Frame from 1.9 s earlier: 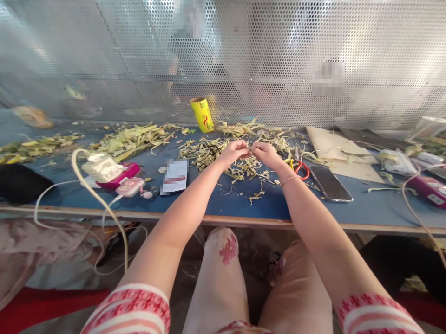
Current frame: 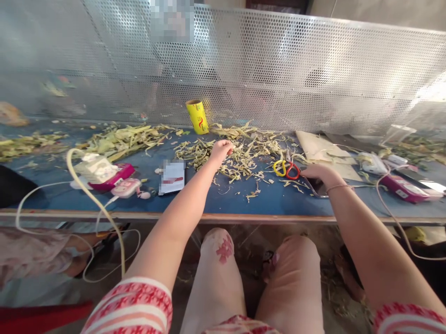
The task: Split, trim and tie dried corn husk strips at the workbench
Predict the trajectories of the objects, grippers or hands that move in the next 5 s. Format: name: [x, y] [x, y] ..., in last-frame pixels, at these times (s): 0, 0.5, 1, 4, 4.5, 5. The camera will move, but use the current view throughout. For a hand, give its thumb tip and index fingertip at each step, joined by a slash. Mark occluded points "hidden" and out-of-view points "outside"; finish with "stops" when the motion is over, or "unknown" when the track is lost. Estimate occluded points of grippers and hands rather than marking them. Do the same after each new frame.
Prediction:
thin dried corn husk strip: [233, 147] [232, 147] [230, 146] [240, 150] stops
left hand: [232, 147]/[231, 148] [231, 146]/[230, 148] [230, 145]/[229, 148] [242, 151]/[239, 151] stops

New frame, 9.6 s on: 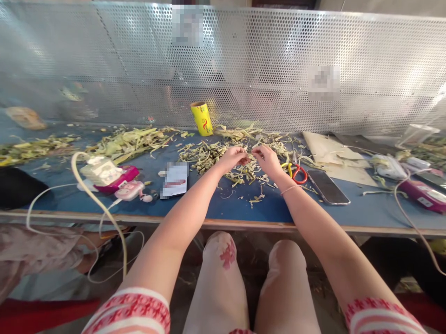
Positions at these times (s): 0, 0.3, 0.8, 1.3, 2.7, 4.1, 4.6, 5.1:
left hand: [248, 154]/[245, 156] [250, 154]/[246, 155] [253, 153]/[247, 155] [254, 158]/[252, 158] [256, 160]/[253, 158] [255, 158]/[253, 157] [254, 156]/[251, 156] [252, 153]/[250, 152]

